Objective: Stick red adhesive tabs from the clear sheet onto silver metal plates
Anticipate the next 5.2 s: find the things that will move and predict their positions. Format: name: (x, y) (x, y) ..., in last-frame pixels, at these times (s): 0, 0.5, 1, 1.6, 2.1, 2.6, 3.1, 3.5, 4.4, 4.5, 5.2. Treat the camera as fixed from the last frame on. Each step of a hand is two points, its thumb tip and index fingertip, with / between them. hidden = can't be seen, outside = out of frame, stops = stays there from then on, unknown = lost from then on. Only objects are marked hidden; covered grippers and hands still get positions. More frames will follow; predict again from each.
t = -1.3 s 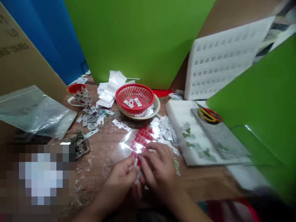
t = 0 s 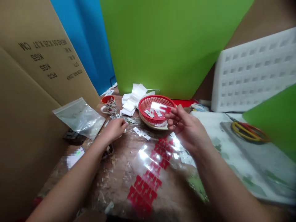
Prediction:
clear sheet of red tabs: (152, 173) (152, 173) (152, 173) (152, 173) (152, 173) (158, 169) (159, 170) (165, 156) stops
silver metal plate: hidden hidden (157, 178) (159, 161) (158, 157) (158, 157) (158, 157) (158, 158) (166, 172) stops
red adhesive tab: hidden hidden hidden hidden hidden hidden hidden (174, 165) (168, 168) stops
left hand: (130, 125)/(127, 128) (128, 128)/(126, 127) (156, 175)/(158, 176) (163, 157)/(157, 159) (161, 156)/(156, 157) (161, 156)/(156, 157) (160, 156)/(155, 157) (162, 157)/(158, 158) (168, 175)/(169, 170) (168, 175)/(169, 169) (172, 170)/(169, 171)
right hand: (175, 106)/(168, 113) (177, 160)/(171, 159) (165, 183)/(156, 176) (171, 163)/(171, 163) (172, 164)/(170, 165) (170, 165)/(167, 162) (172, 166)/(169, 168) (180, 164)/(178, 161) (174, 170)/(174, 170) (175, 170)/(173, 170) (176, 165)/(172, 163)

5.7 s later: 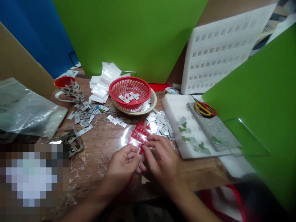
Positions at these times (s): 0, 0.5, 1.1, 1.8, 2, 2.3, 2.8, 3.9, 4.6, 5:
clear sheet of red tabs: (135, 141) (135, 141) (135, 141) (135, 141) (135, 141) (135, 141) (135, 141) (127, 156) stops
silver metal plate: (140, 155) (139, 155) (141, 156) (132, 87) hidden hidden hidden hidden hidden hidden
silver metal plate: (113, 119) (113, 119) (113, 119) (113, 119) (113, 119) (116, 120) (129, 162) (122, 133) stops
red adhesive tab: (141, 151) (141, 151) (142, 150) (136, 87) hidden hidden hidden hidden hidden hidden
left hand: (145, 154)/(143, 155) (144, 154)/(143, 155) (144, 155)/(141, 156) (111, 119)/(116, 117) (113, 123)/(116, 119) (117, 125)/(114, 123) (131, 157)/(133, 164) (127, 134)/(126, 135) stops
right hand: (148, 147)/(145, 146) (148, 146)/(145, 145) (150, 139)/(144, 138) (145, 90)/(144, 88) (145, 113)/(144, 106) (151, 135)/(148, 129) (131, 160)/(132, 159) (137, 131)/(137, 130) (136, 131)/(135, 132) (137, 132)/(134, 132)

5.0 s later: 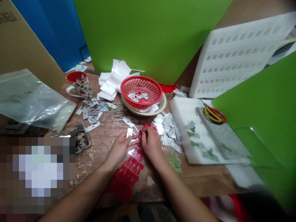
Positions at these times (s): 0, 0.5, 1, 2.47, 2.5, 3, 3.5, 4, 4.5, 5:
clear sheet of red tabs: (136, 157) (136, 157) (140, 165) stops
silver metal plate: (129, 133) (130, 133) (131, 137) (140, 146) (140, 146) (140, 146) (141, 145) (142, 145) (142, 145) (140, 144)
red adhesive tab: hidden hidden (143, 134) (142, 147) (142, 147) (142, 147) (143, 143) (144, 144) (144, 144) (141, 142)
left hand: (133, 135)/(134, 135) (133, 135)/(133, 135) (136, 138)/(135, 137) (148, 154)/(147, 148) (148, 154)/(147, 148) (148, 153)/(148, 149) (151, 147)/(148, 147) (150, 148)/(150, 148) (152, 147)/(149, 148) (147, 145)/(146, 145)
right hand: (144, 133)/(142, 132) (144, 132)/(141, 133) (146, 131)/(145, 132) (148, 146)/(147, 146) (148, 146)/(147, 146) (148, 146)/(146, 147) (150, 145)/(145, 141) (151, 141)/(146, 139) (150, 141)/(145, 139) (148, 140)/(143, 137)

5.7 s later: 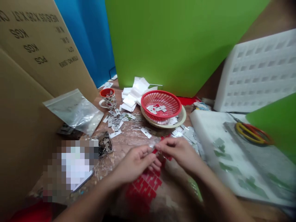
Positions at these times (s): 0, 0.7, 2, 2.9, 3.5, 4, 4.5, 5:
clear sheet of red tabs: (150, 173) (150, 173) (155, 169) (155, 170) (157, 176) stops
silver metal plate: (155, 150) (158, 103) stops
silver metal plate: hidden hidden (156, 149) (154, 151) (164, 167) stops
left hand: (157, 152)/(158, 157) (118, 118)/(118, 118) (161, 148)/(159, 147) (159, 150)/(157, 147) (170, 170)/(171, 164) (171, 171)/(172, 163) (171, 171)/(171, 163) (172, 171)/(173, 162)
right hand: (155, 143)/(157, 149) (188, 145)/(183, 140) (170, 151)/(165, 148) (173, 149)/(170, 150) (170, 162)/(171, 163) stops

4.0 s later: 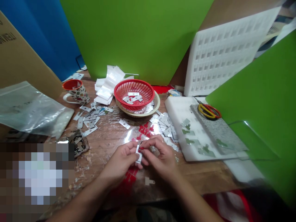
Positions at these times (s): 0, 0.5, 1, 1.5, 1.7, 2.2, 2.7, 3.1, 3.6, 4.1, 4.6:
silver metal plate: (139, 154) (139, 153) (139, 153) (137, 146) (138, 150) (138, 149) (137, 149) (135, 153) (129, 126) hidden hidden
red adhesive tab: (140, 149) (140, 149) (140, 149) (138, 145) (140, 145) (139, 145) (139, 146) (136, 150) (132, 122) hidden hidden
left hand: (145, 156)/(146, 148) (144, 155)/(145, 148) (145, 155)/(147, 147) (144, 147)/(144, 145) (145, 148)/(145, 146) (144, 148)/(146, 146) (144, 150)/(145, 148) (140, 155)/(140, 153) (125, 137)/(126, 135) (99, 118)/(98, 114) (103, 124)/(103, 122)
right hand: (145, 149)/(143, 149) (144, 148)/(144, 148) (146, 148)/(144, 149) (144, 150)/(139, 148) (146, 144)/(143, 144) (145, 142)/(143, 143) (144, 143)/(142, 142) (137, 147)/(137, 143) (134, 115)/(135, 117) (137, 125)/(137, 123) (129, 141)/(127, 139)

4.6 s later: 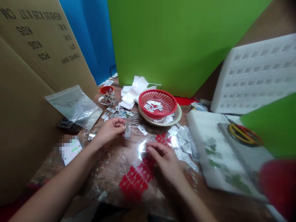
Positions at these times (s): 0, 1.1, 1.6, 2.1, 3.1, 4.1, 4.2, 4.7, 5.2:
red plastic basket: (157, 104) (157, 102) (200, 114) hidden hidden hidden hidden hidden hidden
silver metal plate: (128, 129) (135, 141) (133, 144) (137, 146) (130, 152) (131, 160) stops
left hand: (127, 126)/(126, 124) (137, 137)/(134, 135) (135, 141)/(133, 139) (138, 145)/(136, 141) (132, 148)/(131, 149) (135, 157)/(132, 157) (135, 157)/(132, 157) (135, 162)/(133, 156) (135, 162)/(133, 156)
right hand: (149, 146)/(146, 144) (163, 117)/(160, 111) (192, 146)/(197, 134) (160, 157)/(160, 149) (165, 155)/(162, 151) (146, 166)/(143, 166) (146, 166)/(143, 166) (146, 167)/(144, 167) (149, 173)/(143, 168)

